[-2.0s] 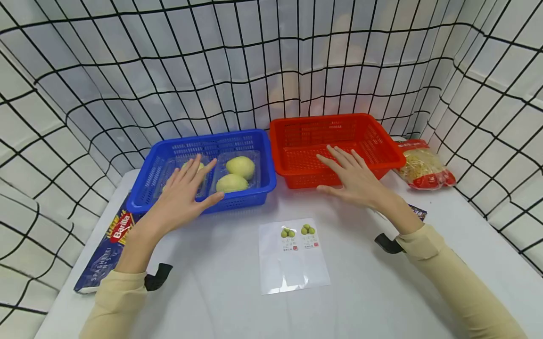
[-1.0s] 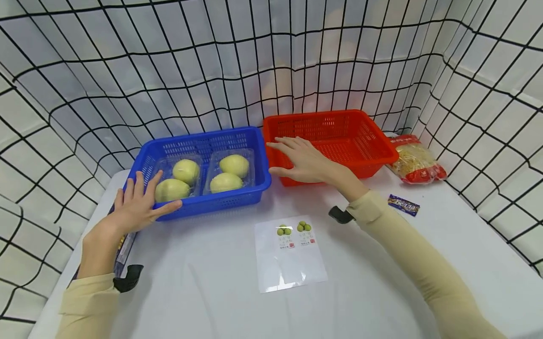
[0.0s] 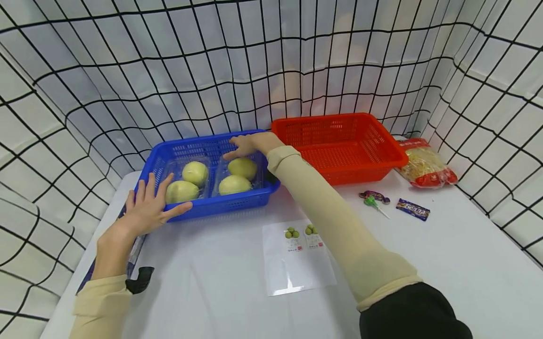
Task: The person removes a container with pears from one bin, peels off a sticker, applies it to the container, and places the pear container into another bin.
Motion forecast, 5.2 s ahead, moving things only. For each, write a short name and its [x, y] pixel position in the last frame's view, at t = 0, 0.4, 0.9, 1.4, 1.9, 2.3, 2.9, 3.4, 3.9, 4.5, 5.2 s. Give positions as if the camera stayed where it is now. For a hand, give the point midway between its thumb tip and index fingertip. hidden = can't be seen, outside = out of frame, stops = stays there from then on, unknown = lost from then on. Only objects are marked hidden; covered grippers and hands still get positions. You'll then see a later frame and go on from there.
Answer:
clear plastic container of pears: [239, 175] [238, 176] [240, 173] [242, 168] [240, 146] [268, 185] [296, 249] [302, 259] [304, 270] [303, 274] [303, 274]
right hand: [217, 150] [221, 157] [218, 149] [225, 150] [240, 126] [274, 159] [289, 217] [289, 226] [284, 237] [281, 221] [283, 225]

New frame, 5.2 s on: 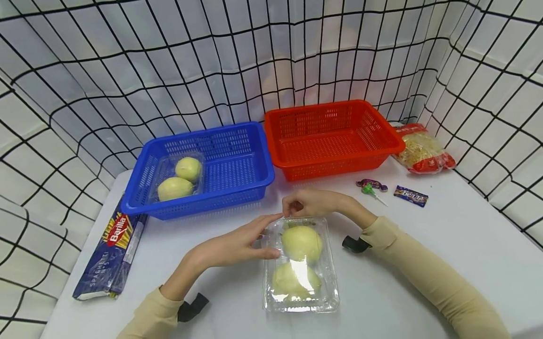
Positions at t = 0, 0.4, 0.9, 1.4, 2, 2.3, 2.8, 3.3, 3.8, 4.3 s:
white pear label sticker: hidden hidden [297, 198] [302, 237] [296, 255] [295, 254] [299, 259] [298, 262] [300, 254] [300, 256]
left hand: [270, 231] [271, 232] [270, 234] [270, 234] [271, 236] [270, 234] [270, 234] [270, 234] [238, 192] [228, 197]
right hand: [279, 218] [283, 218] [286, 194] [287, 227] [278, 243] [286, 250] [296, 260] [307, 268] [287, 216] [282, 235]

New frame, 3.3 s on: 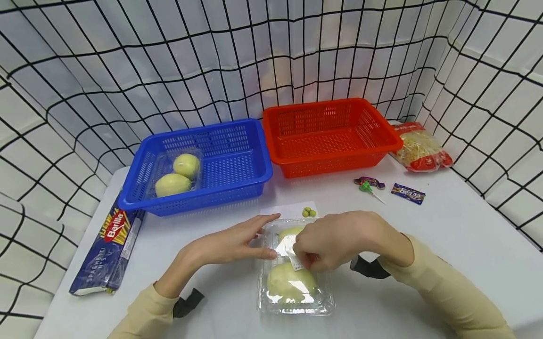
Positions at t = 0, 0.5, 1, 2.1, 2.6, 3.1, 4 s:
clear plastic container of pears: [295, 266] [295, 266] [295, 267] [315, 126] [306, 123] [302, 143] [300, 149]
white pear label sticker: [295, 259] [298, 251] [298, 252] [330, 126] [312, 121] [309, 138] [305, 141]
left hand: [267, 231] [236, 188] [226, 194] unknown
right hand: [304, 264] [285, 213] [280, 232] [316, 96] [295, 97] [287, 120] [283, 132]

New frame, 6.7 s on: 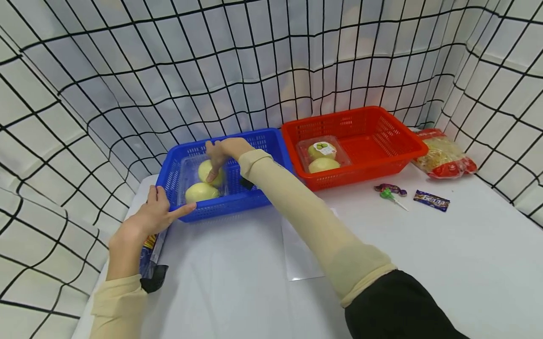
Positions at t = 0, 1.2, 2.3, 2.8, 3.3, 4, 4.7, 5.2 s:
clear plastic container of pears: [204, 180] [224, 140] [302, 261] [303, 265] stops
left hand: [168, 194] [166, 194] [166, 193] [168, 193] [183, 188] [268, 231] stops
right hand: [196, 161] [227, 121] [290, 223] [291, 231] [298, 213] [315, 218] [314, 217] [319, 209]

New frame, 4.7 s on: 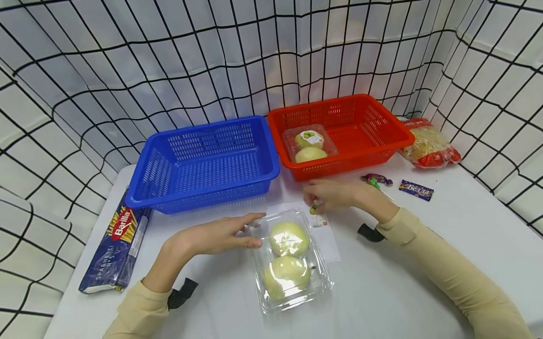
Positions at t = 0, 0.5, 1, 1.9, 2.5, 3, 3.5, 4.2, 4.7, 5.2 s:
white pear label sticker: [317, 215] [319, 214] [328, 201] [281, 242] [281, 250] [283, 250] [287, 245] [287, 247] [288, 248] [297, 250]
left hand: [253, 226] [253, 226] [253, 226] [256, 225] [253, 226] [253, 226] [255, 227] [254, 227] [243, 205] [226, 193]
right hand: [301, 210] [306, 202] [321, 190] [266, 235] [270, 247] [272, 249] [277, 245] [275, 248] [270, 224] [281, 227]

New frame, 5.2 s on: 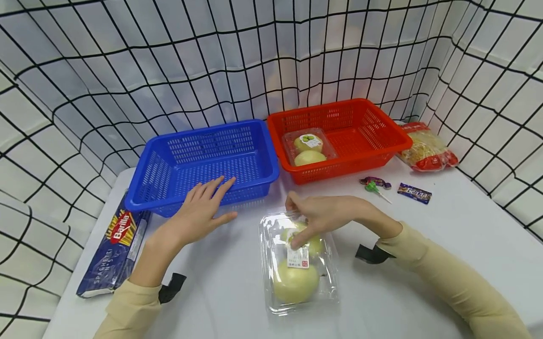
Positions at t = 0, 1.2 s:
clear plastic container of pears: [299, 262] [367, 124]
white pear label sticker: [297, 252] [372, 126]
right hand: [281, 230] [353, 104]

